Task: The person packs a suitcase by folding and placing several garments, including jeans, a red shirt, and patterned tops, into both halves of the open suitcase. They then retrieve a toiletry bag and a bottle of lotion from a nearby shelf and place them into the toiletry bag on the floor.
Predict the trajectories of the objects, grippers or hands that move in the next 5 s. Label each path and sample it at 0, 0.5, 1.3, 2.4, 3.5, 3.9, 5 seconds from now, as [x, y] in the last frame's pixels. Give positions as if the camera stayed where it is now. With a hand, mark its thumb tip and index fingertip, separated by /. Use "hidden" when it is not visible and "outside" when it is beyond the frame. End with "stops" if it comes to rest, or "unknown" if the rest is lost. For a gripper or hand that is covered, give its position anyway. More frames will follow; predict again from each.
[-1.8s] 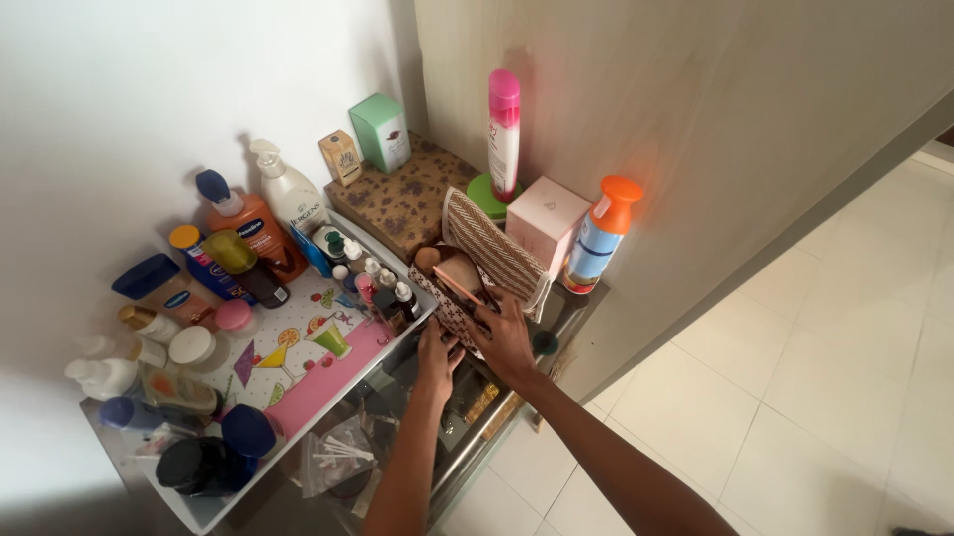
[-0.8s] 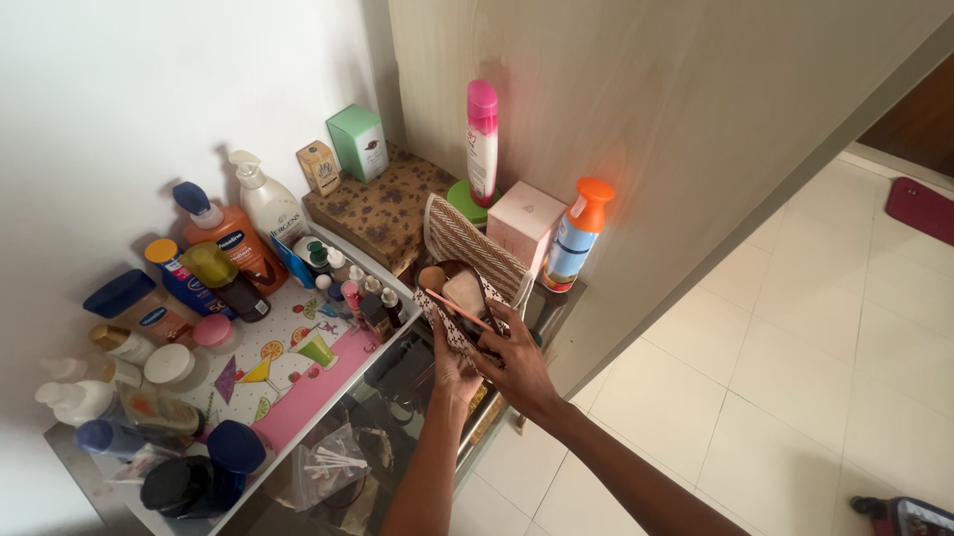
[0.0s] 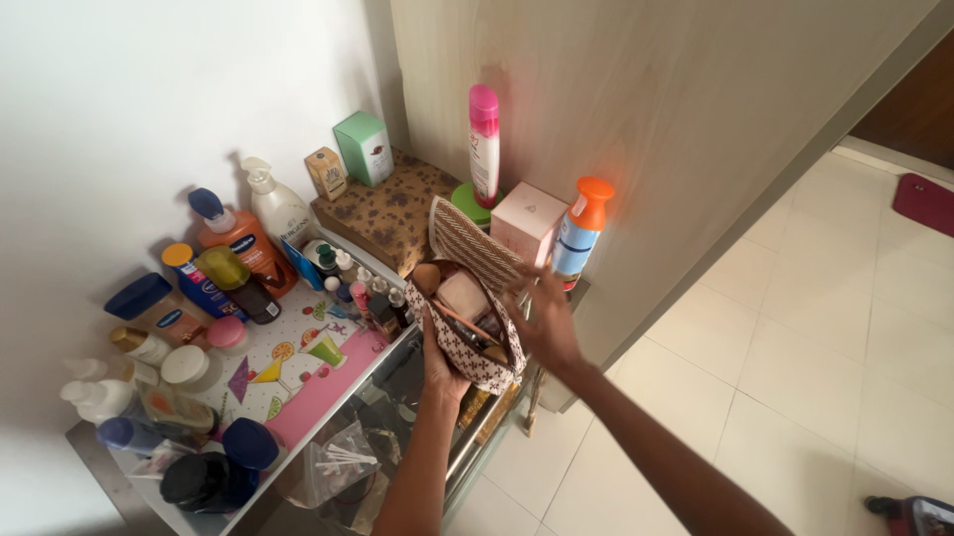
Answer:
patterned makeup pouch: [467, 328] [466, 333] [477, 373] [486, 437] [545, 425] [558, 424] [471, 506]
brown striped woven toiletry bag: [480, 250] [490, 264] [481, 297] [480, 357] [569, 334] [592, 335] [462, 412]
left hand: [422, 313]/[459, 304] [422, 318]/[461, 310] [419, 332]/[461, 318] [405, 374]/[452, 356] [491, 320]/[540, 329] [509, 312]/[549, 321] [433, 419]/[439, 420]
right hand: [502, 301]/[511, 288] [526, 280]/[535, 269] [552, 299]/[558, 277] [556, 327]/[559, 311] [603, 337]/[579, 347] [619, 343]/[598, 347] [482, 420]/[481, 405]

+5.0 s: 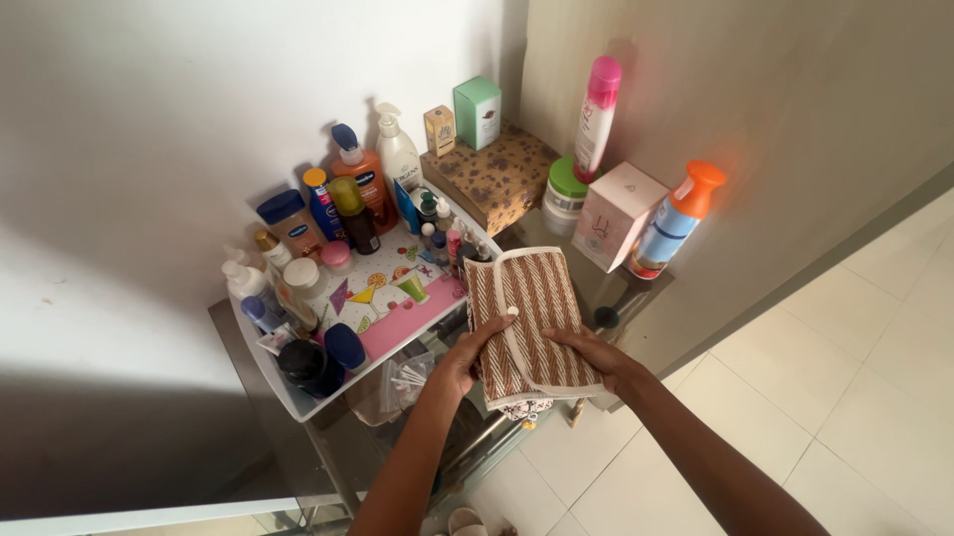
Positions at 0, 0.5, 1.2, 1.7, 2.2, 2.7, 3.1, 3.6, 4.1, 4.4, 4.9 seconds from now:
patterned makeup pouch: [523, 406] [521, 410] [546, 398] [552, 397] [552, 401] [548, 391] [545, 394] [562, 399] [630, 420] [712, 458] outside
brown striped woven toiletry bag: [529, 325] [530, 329] [561, 316] [574, 315] [577, 316] [579, 313] [571, 315] [592, 313] [688, 337] [767, 377] outside
orange Vaseline lotion bottle: [362, 180] [362, 180] [362, 180] [362, 180] [362, 180] [359, 193] [347, 193] [365, 76] outside hidden outside
left hand: [504, 322]/[506, 334] [503, 322]/[510, 334] [543, 306]/[542, 322] [560, 293]/[522, 303] [421, 188]/[407, 189] [347, 158]/[330, 160] [331, 154]/[320, 159] [359, 19]/[354, 25] [620, 158]/[609, 150] [740, 217]/[725, 218] outside
right hand: [547, 333]/[546, 328] [545, 338]/[541, 331] [577, 326]/[557, 338] [592, 332]/[575, 337] [597, 335]/[578, 330] [597, 331]/[578, 326] [588, 331]/[571, 328] [609, 332]/[591, 327] [707, 360]/[678, 352] [793, 404]/[755, 393] outside

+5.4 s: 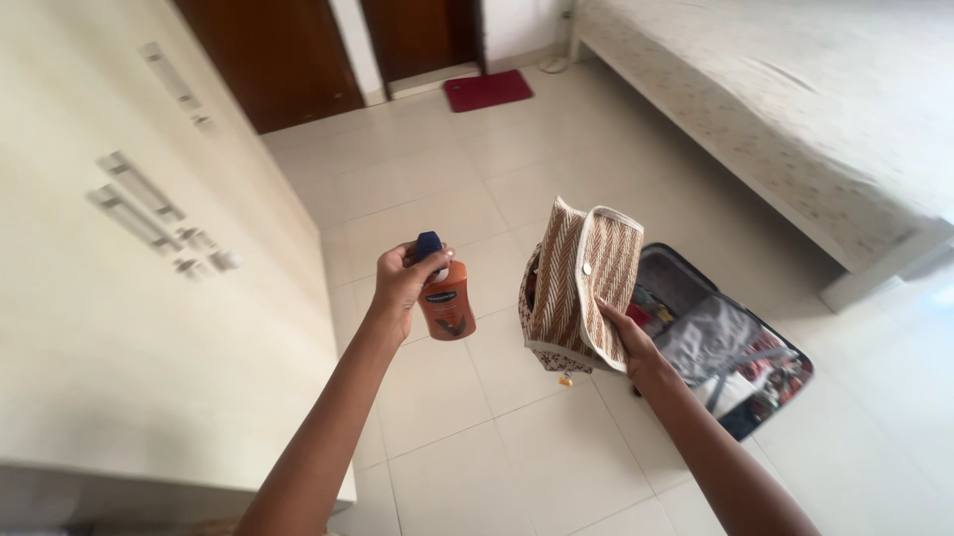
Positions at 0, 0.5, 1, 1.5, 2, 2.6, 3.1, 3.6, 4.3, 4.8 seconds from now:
patterned makeup pouch: [552, 354] [618, 330] [656, 320] [648, 265] [612, 278] [587, 301] [585, 301] [591, 287] stops
brown striped woven toiletry bag: [584, 286] [663, 288] [716, 308] [675, 317] [631, 312] [606, 293] [602, 291] [605, 277] [608, 279] [611, 272]
orange Vaseline lotion bottle: [443, 298] [517, 239] [553, 212] [564, 212] [563, 262] [577, 260] [574, 257] [576, 250] stops
left hand: [451, 253]/[442, 254] [527, 215]/[513, 212] [558, 201]/[555, 200] [561, 204]/[557, 208] [566, 257]/[560, 260] [581, 252]/[577, 249] [578, 243]/[569, 237] [579, 240]/[563, 226] [594, 282]/[586, 272] [597, 263]/[595, 261]
right hand: [602, 305]/[582, 308] [674, 304]/[654, 305] [722, 316]/[701, 317] [687, 314]/[675, 313] [632, 310]/[627, 312] [604, 295]/[606, 302] [604, 290]/[609, 302] [602, 287]/[622, 289] [614, 292]/[627, 290] [605, 281]/[602, 283]

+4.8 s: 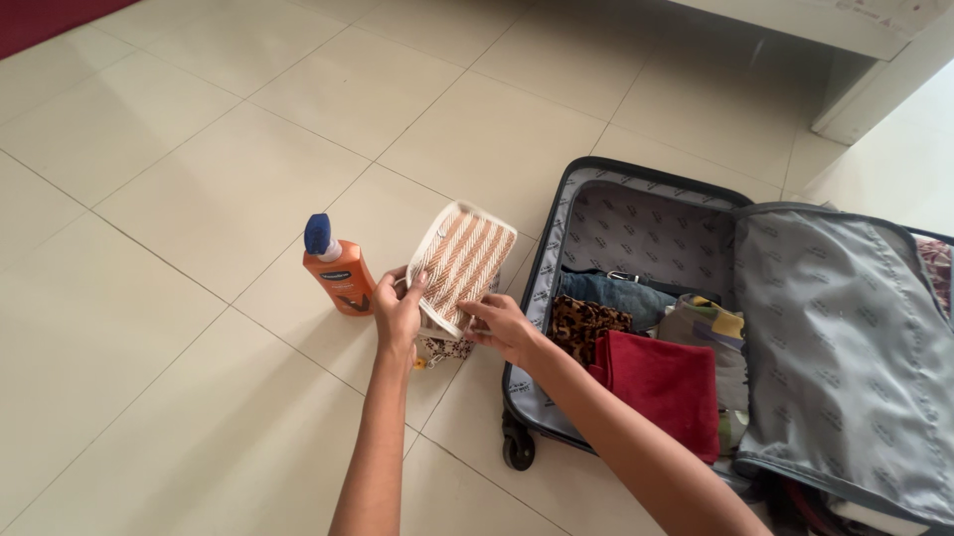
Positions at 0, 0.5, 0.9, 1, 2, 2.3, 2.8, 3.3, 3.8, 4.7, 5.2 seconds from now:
patterned makeup pouch: [444, 347] [444, 347] [444, 347] [444, 347] [444, 347] [444, 347] [444, 347] [444, 347] [444, 347] [463, 284] [444, 275]
brown striped woven toiletry bag: [461, 268] [421, 309] [436, 327] [440, 322] [480, 316] [486, 304] [443, 334] [377, 401] stops
left hand: [422, 274]/[416, 270] [369, 280]/[353, 285] [404, 307]/[410, 306] [414, 298]/[420, 300] [468, 341]/[418, 298] [426, 320]/[424, 323] [360, 345]/[352, 339] [325, 375]/[324, 370] [407, 336]/[398, 328] [428, 311]/[426, 305] [409, 313]/[410, 302]
right hand: [462, 302]/[457, 305] [427, 352]/[417, 329] [432, 377]/[442, 344] [434, 363]/[468, 324] [541, 294]/[527, 286] [559, 273]/[547, 265] [518, 308]/[507, 296] [437, 402]/[440, 364] [459, 308]/[450, 292] [496, 292]/[501, 235] [490, 275]/[491, 226]

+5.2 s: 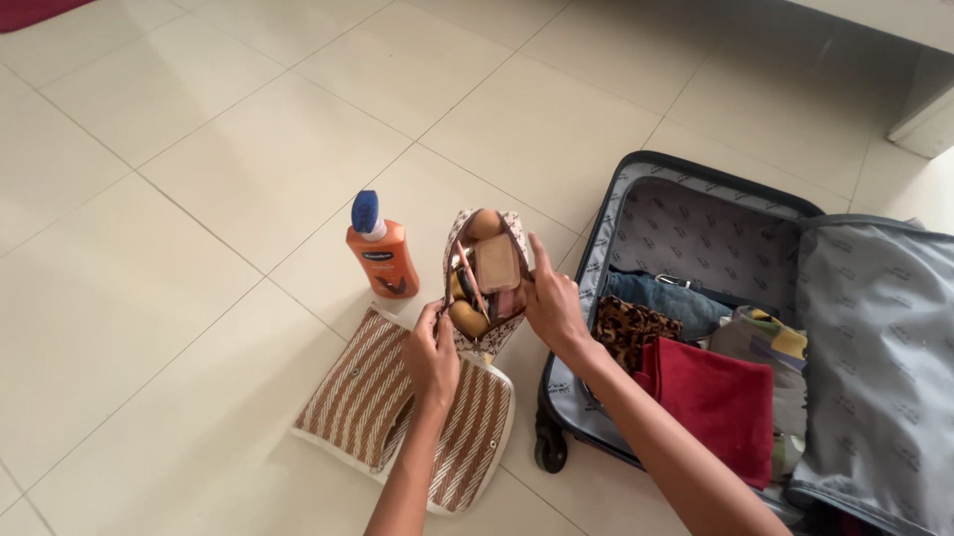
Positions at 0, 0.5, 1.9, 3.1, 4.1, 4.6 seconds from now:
patterned makeup pouch: [487, 283] [476, 365] [488, 343] stops
pale pink compact case: [496, 264] [484, 334] [554, 271] [426, 326] [406, 335] [424, 342]
thin peach makeup brush: [471, 278] [465, 353] [475, 330] [477, 297] [392, 344] [413, 365]
left hand: [445, 317]/[446, 304] [461, 383]/[453, 386] [449, 290]/[449, 292] [412, 303]/[426, 302] [388, 307]/[409, 310] [402, 315]/[424, 317]
right hand: [533, 284]/[539, 232] [513, 345]/[505, 314] [554, 279]/[556, 255] [486, 299]/[472, 306] [479, 319]/[477, 303] [451, 342]/[452, 312]

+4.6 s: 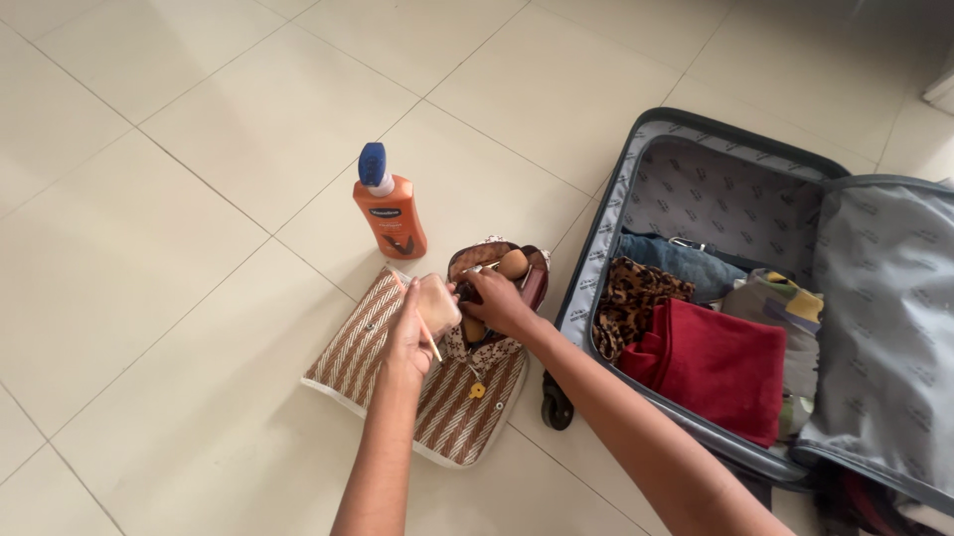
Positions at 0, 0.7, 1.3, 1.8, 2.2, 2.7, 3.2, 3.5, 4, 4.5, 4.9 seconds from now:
pale pink compact case: [437, 304] [441, 290] [425, 293] [415, 294] [395, 298] [408, 297] [422, 302] [424, 300] [463, 312] [471, 395] [479, 433]
thin peach makeup brush: [425, 328] [421, 306] [408, 311] [398, 313] [378, 317] [391, 315] [406, 320] [408, 320] [437, 318] [451, 393] [477, 395]
red rectangular cosmetic: hidden hidden hidden hidden hidden [508, 301] [510, 309] [506, 296] [527, 250] [495, 375] [498, 424]
gold cosmetic tube: hidden hidden hidden hidden hidden hidden hidden [574, 245] [563, 311] [520, 432] [540, 482]
left hand: [415, 277]/[437, 281] [410, 267]/[442, 271] [395, 273]/[427, 274] [383, 276]/[414, 275] [358, 279]/[391, 280] [373, 276]/[403, 276] [395, 279]/[427, 287] [397, 277]/[429, 287] [441, 279]/[466, 287] [475, 365]/[468, 373] [485, 422]/[463, 413]
right hand: [462, 307]/[464, 277] [461, 302]/[455, 278] [498, 301]/[484, 283] [501, 288]/[479, 279] [512, 271]/[501, 269] [534, 280]/[510, 284] [535, 288]/[532, 299] [528, 283]/[530, 280] [548, 264]/[534, 260] [507, 386]/[501, 382] [501, 436]/[511, 421]

